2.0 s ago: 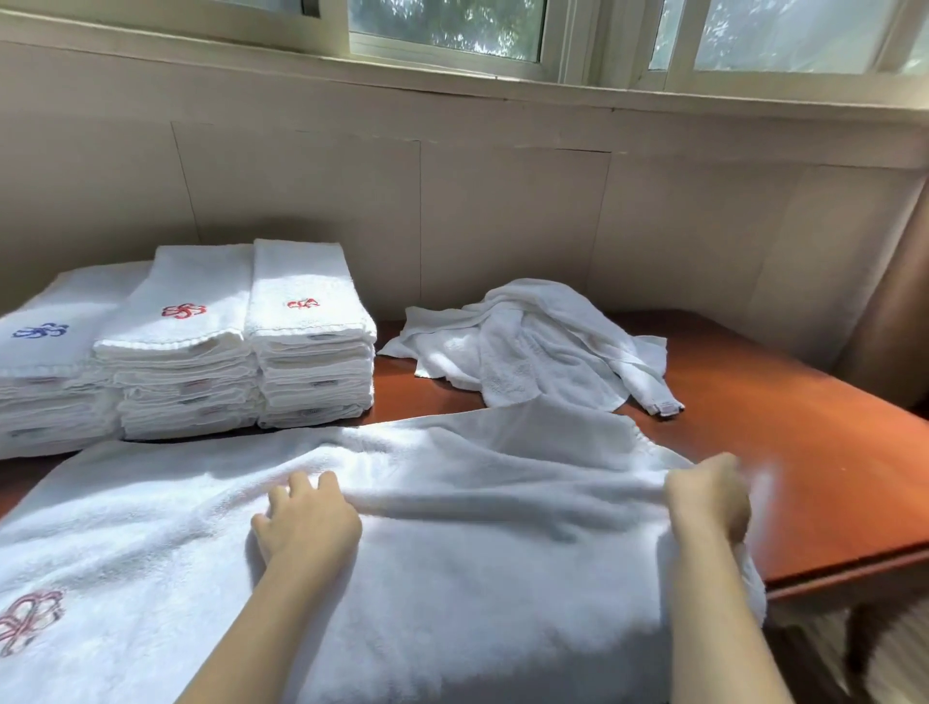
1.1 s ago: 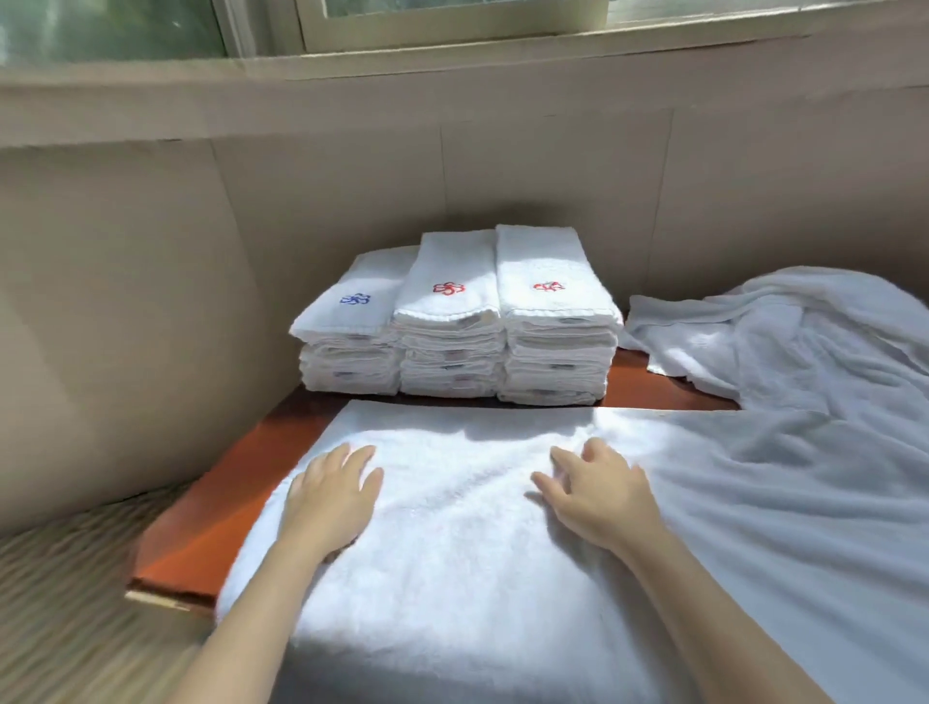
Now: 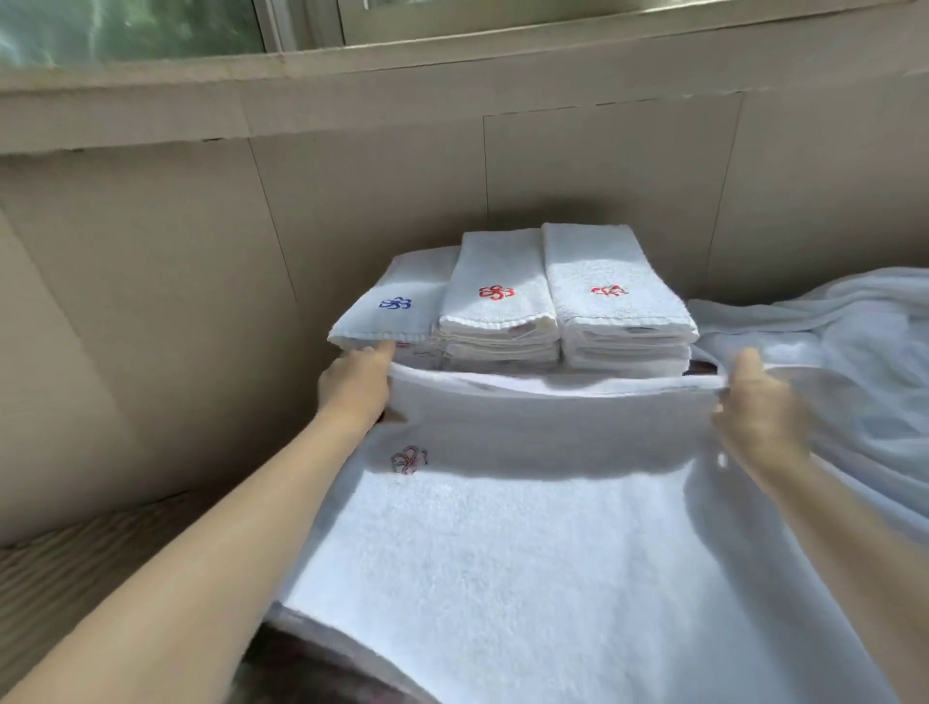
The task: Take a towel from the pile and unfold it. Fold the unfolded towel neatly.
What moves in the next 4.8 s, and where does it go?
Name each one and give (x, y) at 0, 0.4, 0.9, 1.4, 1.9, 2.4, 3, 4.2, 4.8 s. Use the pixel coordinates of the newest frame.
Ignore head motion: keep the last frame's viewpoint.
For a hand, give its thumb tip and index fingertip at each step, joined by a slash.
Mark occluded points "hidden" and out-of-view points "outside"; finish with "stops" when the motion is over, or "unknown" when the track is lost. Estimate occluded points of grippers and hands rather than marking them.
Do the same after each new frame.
white towel with red flower emblem: (653, 537) (677, 598) (691, 626) (641, 619) (607, 615) (608, 612) (599, 610) (685, 569) (652, 564)
left hand: (374, 371)/(384, 357) (329, 472)/(343, 448) (312, 476)/(310, 462) (363, 427)/(353, 409) (342, 420)/(334, 432) (338, 413)/(334, 425) (318, 455)/(316, 435) outside (866, 551)/(823, 496)
right hand: (746, 401)/(739, 386) (768, 481)/(768, 469) (758, 558)/(743, 544) (627, 506)/(639, 523) (593, 535)/(602, 547) (572, 557)/(574, 562) (572, 546)/(581, 561) outside outside

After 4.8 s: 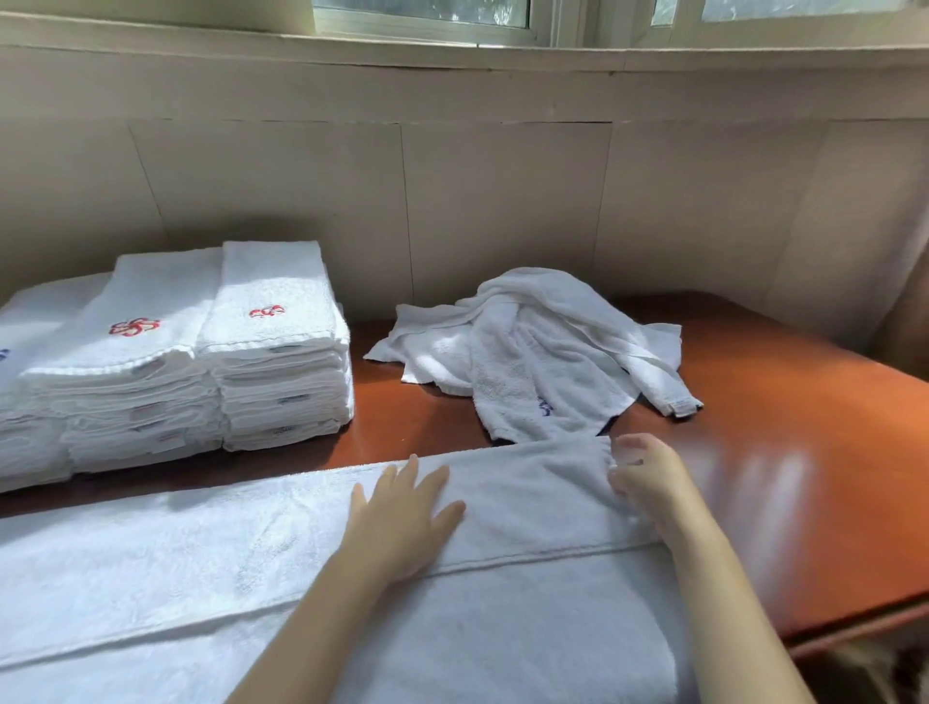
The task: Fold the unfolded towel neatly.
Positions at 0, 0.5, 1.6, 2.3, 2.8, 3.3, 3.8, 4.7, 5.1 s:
white towel with red flower emblem: (312, 573) (313, 580) (328, 568) (275, 633) (248, 536) (264, 511) (289, 513) (287, 557) (294, 554)
left hand: (459, 498)/(446, 461) (474, 509)/(445, 457) outside outside outside outside outside/(15, 497) (400, 484)/(385, 471) (395, 472)/(392, 463)
right hand: (613, 473)/(614, 442) (582, 454)/(574, 434) (438, 450)/(445, 426) outside (281, 470)/(279, 479) (287, 443)/(304, 464) (309, 452)/(356, 441) (619, 506)/(599, 514) (613, 461)/(620, 473)

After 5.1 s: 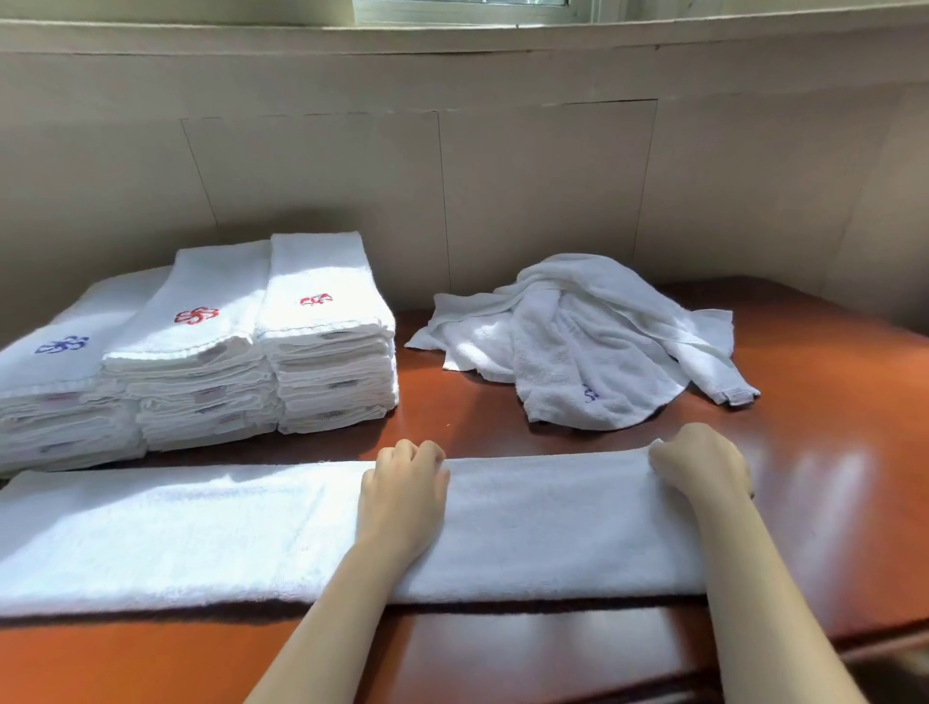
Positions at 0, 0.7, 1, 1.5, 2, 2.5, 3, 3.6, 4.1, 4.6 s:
white towel with red flower emblem: (348, 533) (357, 534) (381, 518) (348, 543) (385, 518) (506, 521) (534, 526) (519, 523) (506, 509) (480, 557)
left hand: (443, 457)/(439, 448) (249, 496)/(242, 475) outside (212, 441)/(235, 435) (235, 472)/(266, 459) (432, 468)/(423, 437) (407, 491)/(399, 456) (406, 508)/(357, 457) (323, 450)/(271, 453) (344, 457)/(311, 431)
right hand: (666, 449)/(673, 462) (366, 479)/(373, 482) (262, 520)/(300, 467) (369, 373)/(319, 418) (437, 448)/(411, 437) (631, 464)/(622, 464) (681, 466)/(721, 485) (724, 486)/(736, 469) (509, 486)/(532, 472) (531, 510)/(521, 464)

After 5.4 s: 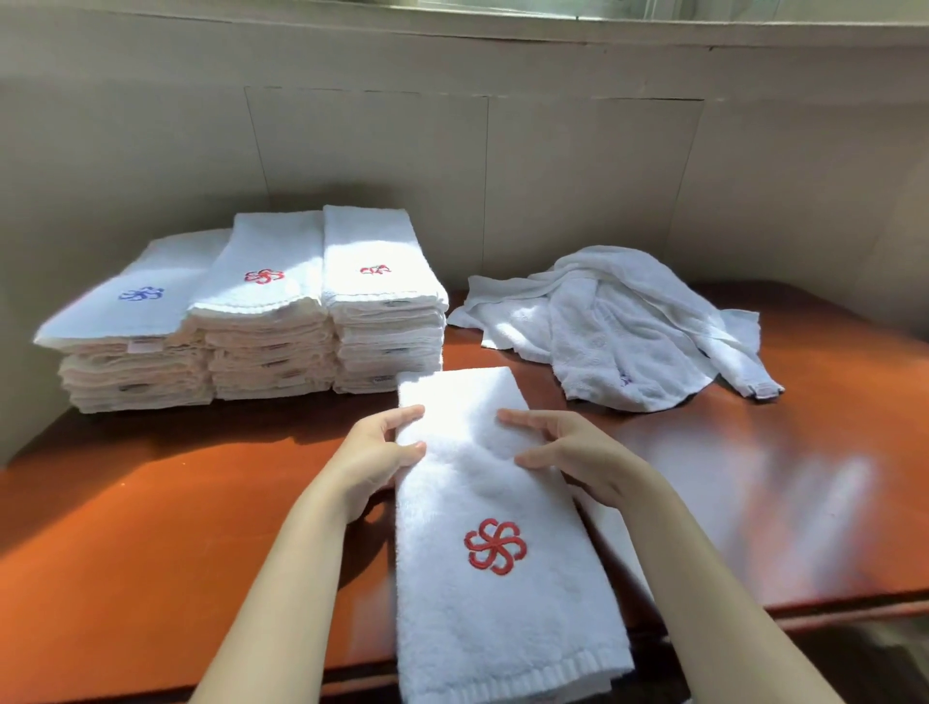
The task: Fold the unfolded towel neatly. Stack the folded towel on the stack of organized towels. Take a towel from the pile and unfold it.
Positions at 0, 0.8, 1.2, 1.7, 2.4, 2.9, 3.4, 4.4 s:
white towel with red flower emblem: (491, 515) (289, 293) (271, 305) (288, 293) (257, 303) (246, 308) (226, 306) (182, 264)
left hand: (425, 448)/(425, 405) (55, 88)/(1, 32) (121, 292)/(113, 294) (104, 278)/(108, 285) (88, 281)/(52, 262) (99, 306)/(97, 277) (162, 324)/(180, 331) (522, 401)/(536, 383)
right hand: (513, 465)/(490, 415) (216, 159)/(201, 84) (236, 242)/(247, 234) (221, 220)/(209, 185) (213, 252)/(218, 255) (195, 250)/(221, 246) (216, 280)/(226, 281) (632, 403)/(616, 404)

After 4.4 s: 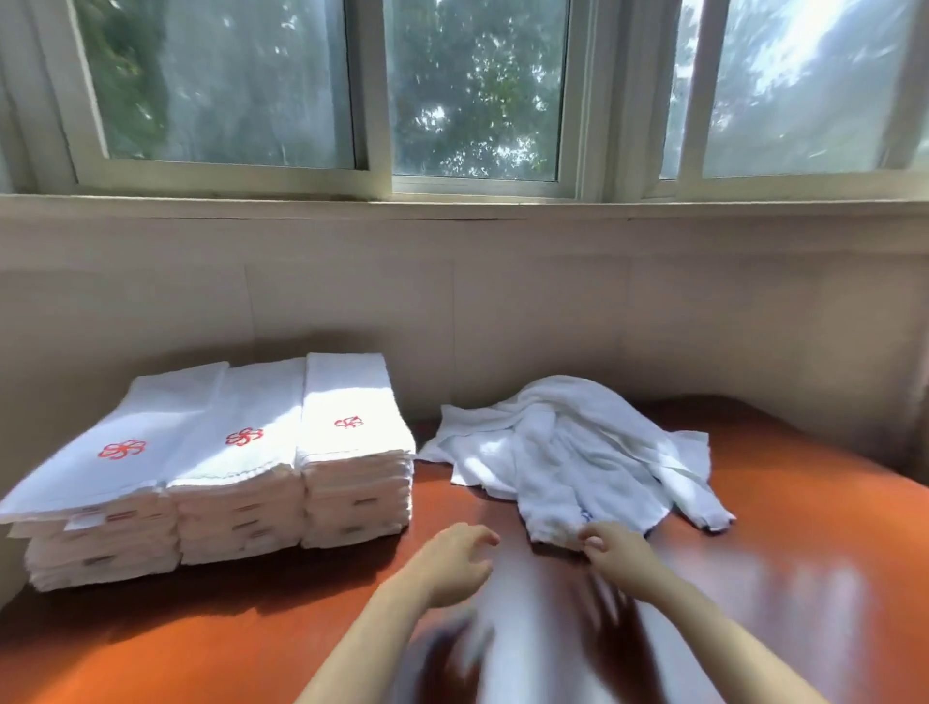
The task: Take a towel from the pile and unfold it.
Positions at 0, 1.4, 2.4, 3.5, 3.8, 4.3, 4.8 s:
white towel with red flower emblem: (617, 421) (617, 421) (556, 408) (306, 646) (301, 670) (286, 617) (190, 507)
white towel with blue flower emblem: (573, 476) (556, 547) (578, 540) (559, 522) stops
left hand: (485, 558)/(499, 534) (558, 622)/(560, 592) (586, 493)/(567, 458) outside outside outside unknown
right hand: (594, 547)/(580, 546) (586, 633)/(603, 651) (611, 393)/(600, 388) outside/(352, 668) outside (384, 584)/(385, 592) (534, 288)/(539, 293)

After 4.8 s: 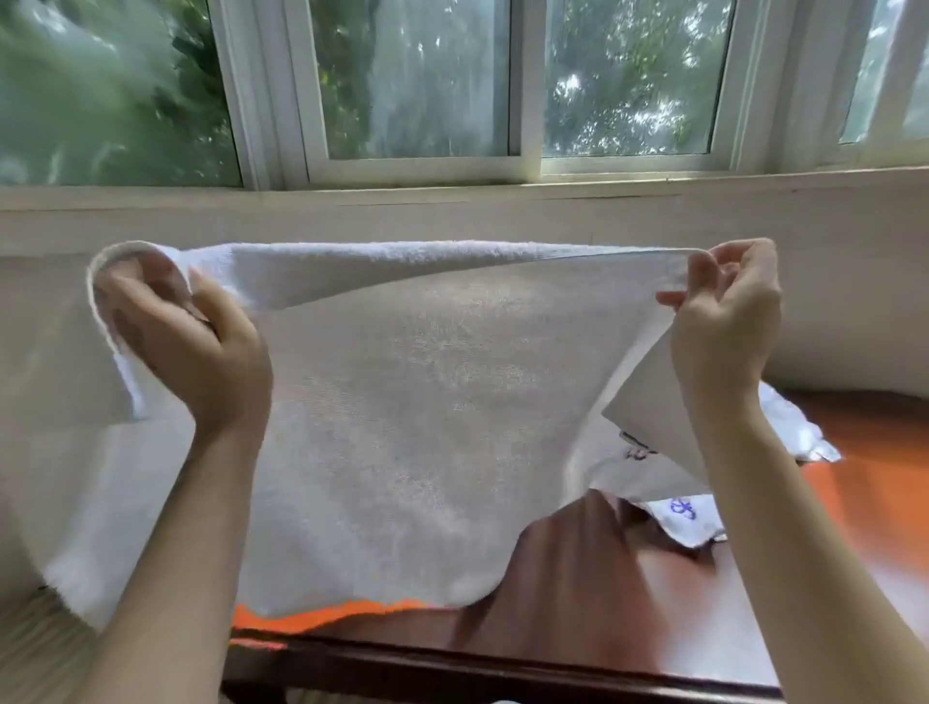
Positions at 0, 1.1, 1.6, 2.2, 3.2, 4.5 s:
white towel with red flower emblem: (399, 414) (541, 530) (566, 506) (565, 536) (494, 576) (469, 551)
white towel with blue flower emblem: (690, 511) (690, 511) (722, 424) (762, 445) stops
left hand: (183, 279)/(179, 275) (506, 493)/(496, 500) (654, 510)/(633, 473) (518, 534)/(507, 499) (329, 525)/(287, 484) (232, 477)/(242, 460)
right hand: (704, 252)/(708, 255) (692, 466)/(685, 457) (724, 447)/(739, 468) (670, 516)/(665, 506) (574, 530)/(560, 537) (558, 500)/(540, 485)

